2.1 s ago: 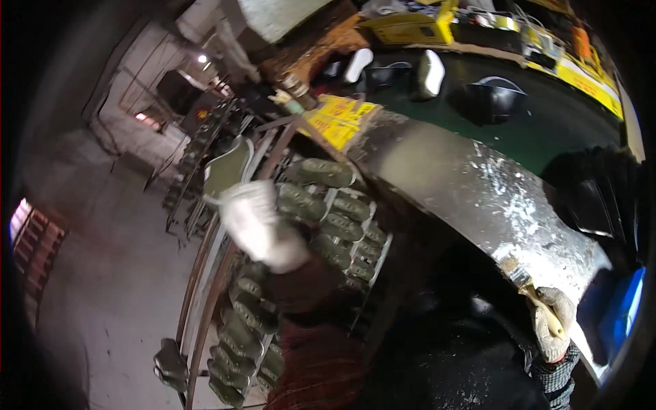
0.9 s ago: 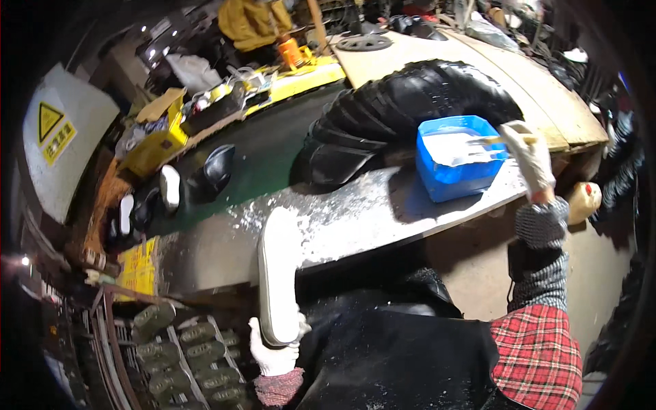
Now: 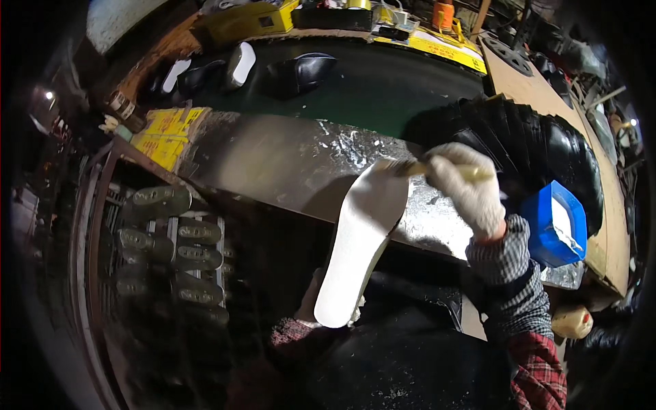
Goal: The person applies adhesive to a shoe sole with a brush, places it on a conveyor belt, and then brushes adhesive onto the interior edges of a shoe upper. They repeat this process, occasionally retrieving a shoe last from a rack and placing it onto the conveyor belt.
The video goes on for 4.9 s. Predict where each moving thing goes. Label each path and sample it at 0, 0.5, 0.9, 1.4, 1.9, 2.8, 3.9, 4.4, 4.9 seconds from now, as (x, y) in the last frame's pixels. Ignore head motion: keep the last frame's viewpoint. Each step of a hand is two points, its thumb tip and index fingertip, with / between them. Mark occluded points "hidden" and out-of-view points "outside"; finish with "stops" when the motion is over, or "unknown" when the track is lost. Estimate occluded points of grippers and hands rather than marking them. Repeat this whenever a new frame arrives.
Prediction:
wooden-handled glue brush: (430, 169) (401, 313) (438, 216) (414, 210) (536, 251) (577, 256) (367, 326) (503, 230) (457, 244)
green shoe with white sole: (361, 244) (361, 225) (361, 238) (324, 220) (304, 71) stops
black rubber shoe upper: (456, 143) (456, 143) (456, 143) (456, 143) (456, 143) (308, 235) (371, 179) (378, 213) (389, 149)
left hand: (315, 262)/(361, 276) (314, 255)/(351, 253) (310, 262)/(351, 270) (290, 240)/(332, 248) (393, 119)/(403, 143) (282, 268)/(296, 254) (365, 213)/(364, 201) (365, 215)/(377, 207) (383, 162)/(370, 135)
right hand: (428, 177)/(423, 175) (423, 327)/(411, 304) (456, 216)/(447, 213) (418, 237)/(415, 212) (549, 267)/(541, 251) (586, 254)/(583, 256) (371, 359)/(351, 319) (505, 233)/(500, 221) (459, 263)/(463, 244)

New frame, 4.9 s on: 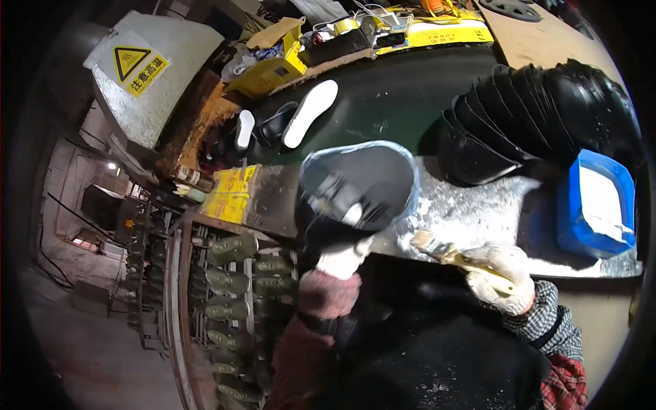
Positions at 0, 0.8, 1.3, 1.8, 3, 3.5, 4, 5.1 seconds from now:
wooden-handled glue brush: (461, 261) (376, 315) (402, 326) (450, 284) (389, 205) (344, 287) (399, 296) (378, 193)
green shoe with white sole: hidden outside outside (183, 404) (368, 263) (383, 257) (369, 255) (360, 263)
black rubber shoe upper: (356, 193) (286, 131) stops
right hand: (466, 281)/(467, 260) (397, 323)/(392, 302) (425, 329)/(418, 320) (464, 293)/(458, 277) (393, 213)/(392, 205) (341, 291)/(349, 274) (405, 314)/(403, 297) (382, 202)/(367, 193)

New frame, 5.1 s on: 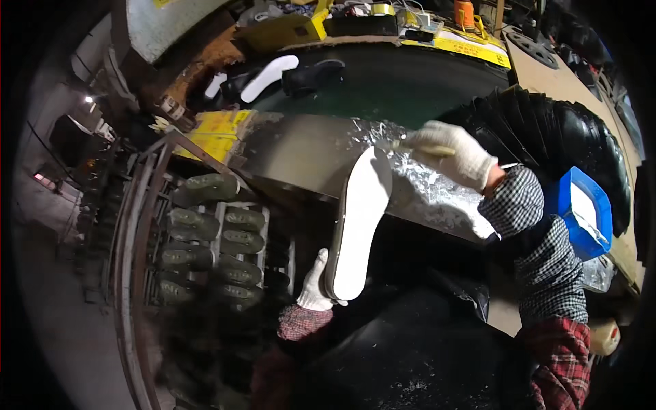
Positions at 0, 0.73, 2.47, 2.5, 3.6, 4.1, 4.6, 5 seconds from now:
wooden-handled glue brush: (415, 148) (519, 219) (388, 159) (369, 173) (461, 254) (478, 233) (419, 250) (384, 283)
green shoe with white sole: (359, 223) (298, 74) stops
black rubber shoe upper: (483, 150) (483, 150) (364, 201) (370, 197) (361, 194) (360, 94) (325, 84) (325, 84)
left hand: (317, 250)/(347, 246) (398, 123)/(407, 138) (359, 221)/(359, 203) (363, 220)/(364, 203) (366, 214)/(371, 200) (379, 114)/(363, 122) (121, 364)/(122, 353) outside
right hand: (417, 156)/(405, 145) (520, 234)/(521, 220) (403, 181)/(391, 164) (369, 192)/(357, 169) (471, 268)/(464, 246) (485, 248)/(483, 231) (443, 257)/(431, 242) (404, 285)/(399, 266)

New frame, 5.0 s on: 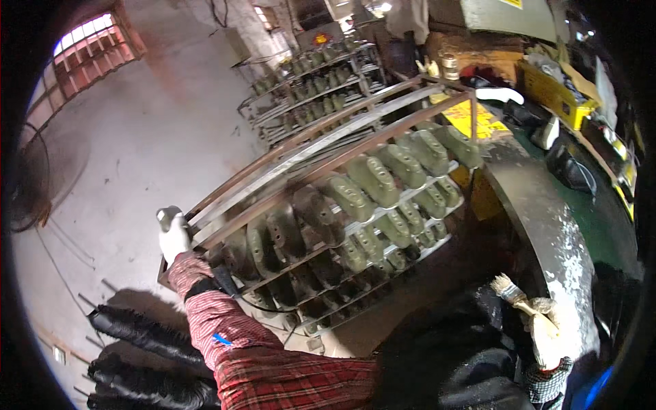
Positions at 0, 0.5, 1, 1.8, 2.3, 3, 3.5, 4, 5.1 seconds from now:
wooden-handled glue brush: (523, 305) hidden hidden (592, 271) (544, 292) (589, 288) (558, 302) (584, 389) (605, 269)
green shoe with white sole: (169, 218) (447, 180) (523, 274) (508, 292) (518, 286) (499, 295) (514, 226) (554, 143) (554, 143)
black rubber shoe upper: (602, 308) (602, 308) (602, 308) (602, 308) (602, 308) (602, 308) (602, 308) (602, 308) (523, 213)
left hand: (180, 215)/(177, 220) (372, 207)/(417, 204) (501, 255)/(510, 282) (483, 263)/(501, 293) (503, 265)/(518, 288) (482, 264)/(500, 288) (523, 208)/(532, 234) (606, 286)/(602, 286) (516, 239)/(524, 237)

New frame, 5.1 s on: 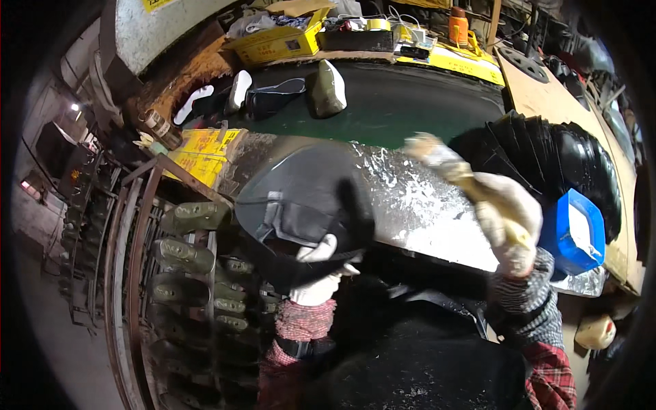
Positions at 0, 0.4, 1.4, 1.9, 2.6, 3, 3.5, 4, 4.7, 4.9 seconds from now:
wooden-handled glue brush: (466, 184) (376, 192) (490, 265) (490, 305) (482, 270) (461, 262) (449, 277) (609, 210) (574, 253) (434, 223)
green shoe with white sole: (195, 217) (195, 217) (195, 217) (195, 217) (195, 217) (195, 217) (190, 220) (299, 265) (363, 255) (379, 253)
black rubber shoe upper: (304, 213) (345, 234) (414, 206) (421, 225) (377, 141) (322, 89) stops
left hand: (325, 245)/(331, 231) (350, 245)/(343, 216) (410, 213)/(420, 189) (420, 235)/(428, 218) (388, 176)/(386, 152) (255, 201)/(241, 194) (178, 218)/(179, 215) (273, 314)/(317, 276) (338, 273)/(390, 289) (345, 271)/(390, 274)
right hand: (480, 211)/(477, 180) (396, 205)/(382, 184) (501, 280)/(495, 264) (513, 290)/(508, 280) (487, 286)/(487, 264) (477, 270)/(472, 254) (458, 291)/(459, 274) (617, 226)/(612, 218) (581, 261)/(577, 252) (442, 237)/(437, 221)

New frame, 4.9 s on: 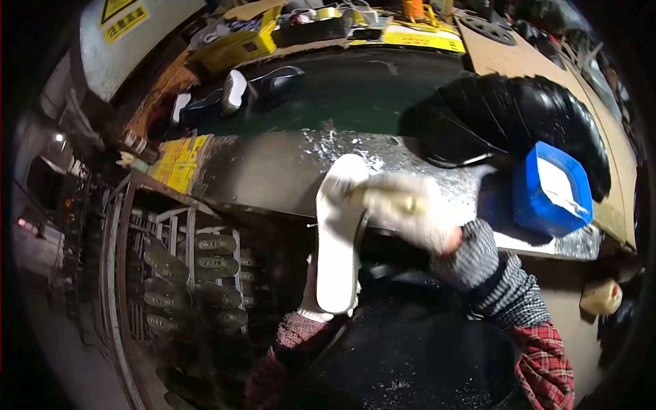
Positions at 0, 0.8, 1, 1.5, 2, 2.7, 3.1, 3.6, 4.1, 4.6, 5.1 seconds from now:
wooden-handled glue brush: (369, 195) (368, 208) (372, 292) (422, 166) (386, 191) (488, 208) (546, 220) (573, 197) (456, 163) (390, 155) (359, 265)
green shoe with white sole: (340, 234) (356, 227) (352, 221) (359, 235) (345, 241) (282, 144) (288, 86) stops
black rubber shoe upper: (453, 146) (453, 146) (453, 146) (453, 146) (453, 146) (453, 146) (453, 146) (326, 157) (281, 222) (294, 215) (323, 181)
left hand: (304, 254)/(349, 253) (306, 248)/(346, 246) (308, 242)/(339, 236) (308, 252)/(345, 252) (303, 257)/(335, 252) (265, 163)/(287, 166) (410, 118)/(419, 136) (262, 158)/(298, 159) (291, 239)/(278, 209) (304, 230)/(301, 208) (304, 196)/(303, 201)
right hand: (378, 208)/(374, 192) (361, 229)/(362, 228) (391, 281)/(378, 280) (420, 172)/(417, 166) (389, 198)/(381, 179) (487, 225)/(486, 204) (561, 240)/(557, 226) (576, 188)/(575, 194) (469, 175)/(466, 155) (397, 157)/(392, 151) (378, 270)/(370, 260)

